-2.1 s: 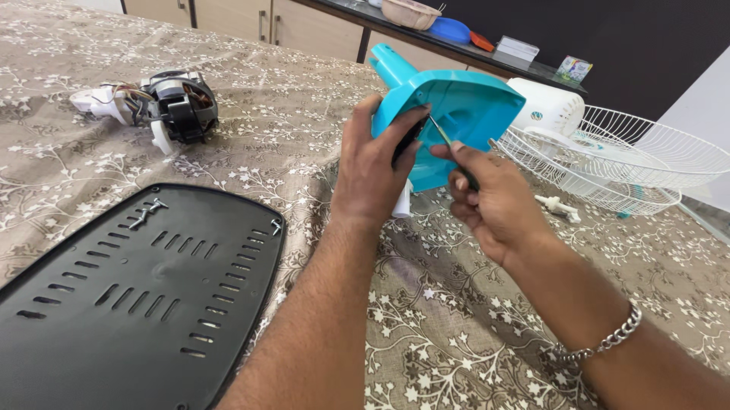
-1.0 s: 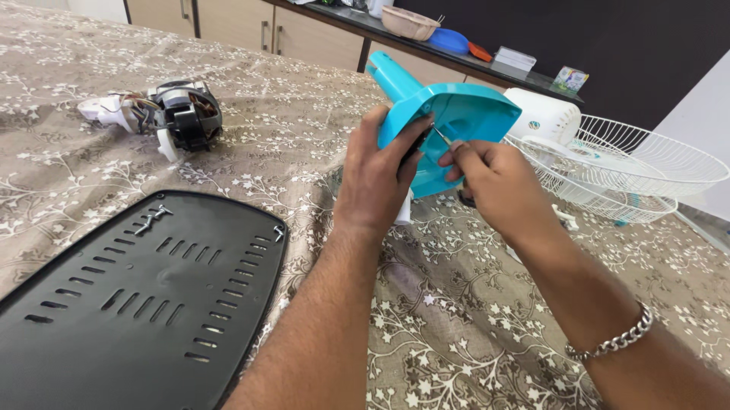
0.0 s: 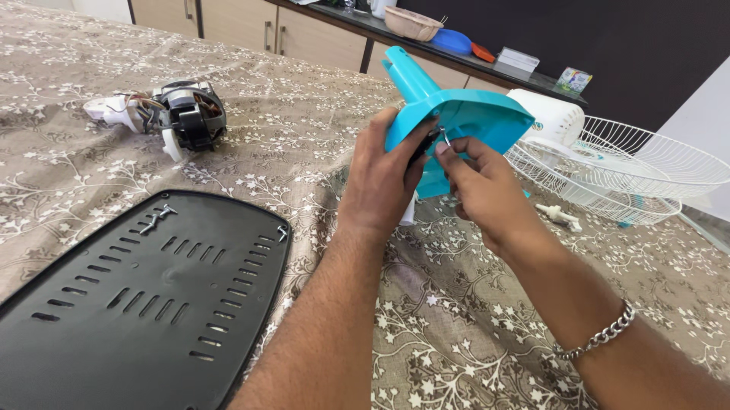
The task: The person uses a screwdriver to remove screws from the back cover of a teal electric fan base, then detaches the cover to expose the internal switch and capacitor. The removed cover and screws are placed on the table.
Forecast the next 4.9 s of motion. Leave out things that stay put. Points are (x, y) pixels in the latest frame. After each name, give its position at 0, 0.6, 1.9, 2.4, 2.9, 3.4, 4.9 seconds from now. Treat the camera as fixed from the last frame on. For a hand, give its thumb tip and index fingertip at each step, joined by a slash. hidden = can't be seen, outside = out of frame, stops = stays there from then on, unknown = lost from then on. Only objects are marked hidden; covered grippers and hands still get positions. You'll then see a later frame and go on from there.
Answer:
teal plastic fan base: (456, 132) (461, 136) (458, 134) (457, 135) (457, 134) (459, 134) (419, 123)
dark-handled screwdriver: (454, 155) (475, 141) (480, 139) (477, 137) (476, 136) (474, 134) (467, 179)
small metal screw: (436, 133) (435, 135) (430, 137) (433, 135) (431, 138) (437, 130) (441, 178)
black push-button switch block: (422, 148) (419, 153) (419, 151) (420, 149) (418, 150) (418, 146) (391, 127)
left hand: (425, 158)/(433, 117) (421, 163)/(431, 120) (420, 161)/(431, 118) (421, 161)/(429, 121) (421, 159)/(429, 120) (425, 159)/(427, 120) (435, 174)/(445, 169)
right hand: (439, 146)/(438, 162) (452, 119)/(437, 144) (434, 133)/(440, 139) (447, 124)/(443, 150) (435, 131)/(441, 142) (434, 138)/(450, 135) (444, 178)/(436, 184)

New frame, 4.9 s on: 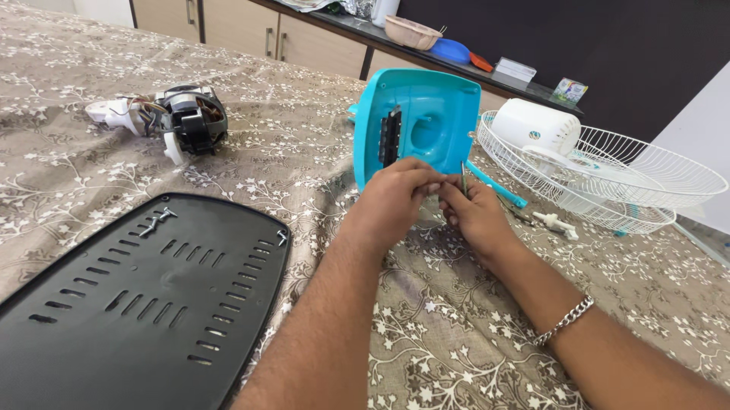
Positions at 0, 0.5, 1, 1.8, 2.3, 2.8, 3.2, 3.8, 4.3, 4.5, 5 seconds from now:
teal plastic fan base: (417, 131) (417, 131) (417, 131) (420, 130) (425, 131) (430, 132) (427, 132) (428, 132) (436, 135) (436, 136) (425, 133)
dark-handled screwdriver: (464, 187) (456, 189) (456, 188) (457, 205) (445, 211) (431, 219) stops
small metal screw: (439, 186) (366, 209) (279, 238) (283, 238) (283, 238) (283, 238) (283, 238) hidden hidden hidden hidden
black push-button switch block: (390, 137) (390, 137) (390, 137) (390, 137) (390, 137) (398, 122) (395, 121) (397, 122) (403, 125) (404, 123) (394, 121)
left hand: (433, 182)/(443, 177) (366, 199)/(370, 178) (279, 233)/(265, 240) (374, 167)/(345, 119) (365, 141)/(350, 112) (402, 149)/(377, 113) (392, 140)/(376, 121) (387, 126)/(376, 108) (400, 137)/(389, 103) (399, 132)/(383, 100) (392, 132)/(375, 106)
right hand: (442, 186)/(435, 192) (433, 191)/(423, 189) (431, 193)/(423, 192) (452, 214)/(455, 190) (422, 207)/(424, 188) (415, 223)/(412, 206) (412, 225)/(413, 206) (412, 225)/(411, 205) (414, 224)/(410, 205) (413, 224)/(408, 208) (409, 223)/(415, 199)

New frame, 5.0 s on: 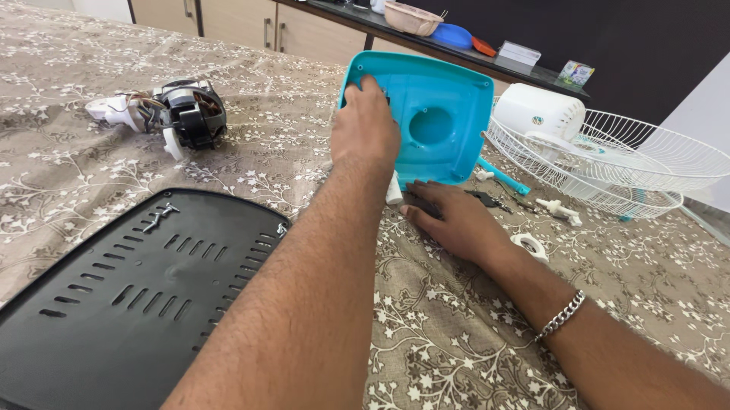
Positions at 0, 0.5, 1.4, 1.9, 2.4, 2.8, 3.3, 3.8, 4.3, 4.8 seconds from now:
black push-button switch block: (387, 107) (386, 114) (387, 129) (404, 131) (409, 135) (414, 158) (369, 149) (396, 175) (424, 203) (424, 203)
white cylindrical capacitor: (394, 189) (394, 189) (393, 192) (395, 203) (423, 210) (445, 218) (450, 218) (462, 205) (455, 212) (459, 208)
left hand: (387, 118)/(368, 92) (362, 122)/(356, 112) (391, 147)/(361, 141) (398, 150)/(373, 119) (406, 145)/(400, 139) (407, 157)/(406, 158) (385, 136)/(393, 148) (442, 182)/(413, 147) (423, 167)/(421, 163) (387, 142)/(400, 148)
right hand: (406, 211)/(412, 186) (406, 211)/(408, 187) (403, 209)/(406, 186) (419, 193)/(430, 162) (431, 172)/(418, 176) (440, 173)/(431, 179) (435, 169)/(428, 174) (462, 161)/(451, 157) (436, 169)/(427, 169) (445, 163)/(436, 167)

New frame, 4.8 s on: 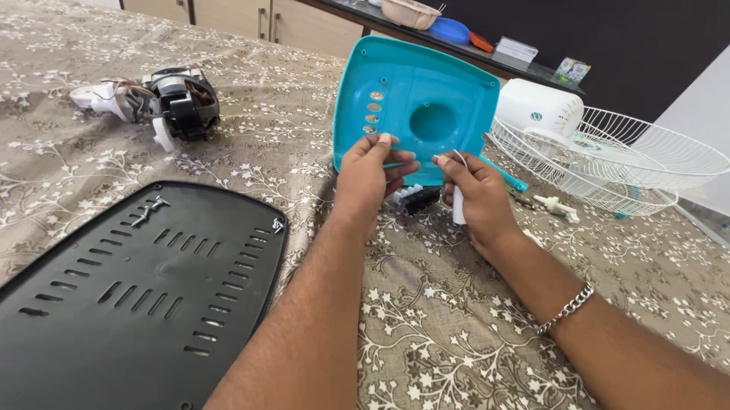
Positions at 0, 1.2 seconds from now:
left hand: (386, 138)/(399, 144) (429, 154)/(418, 143)

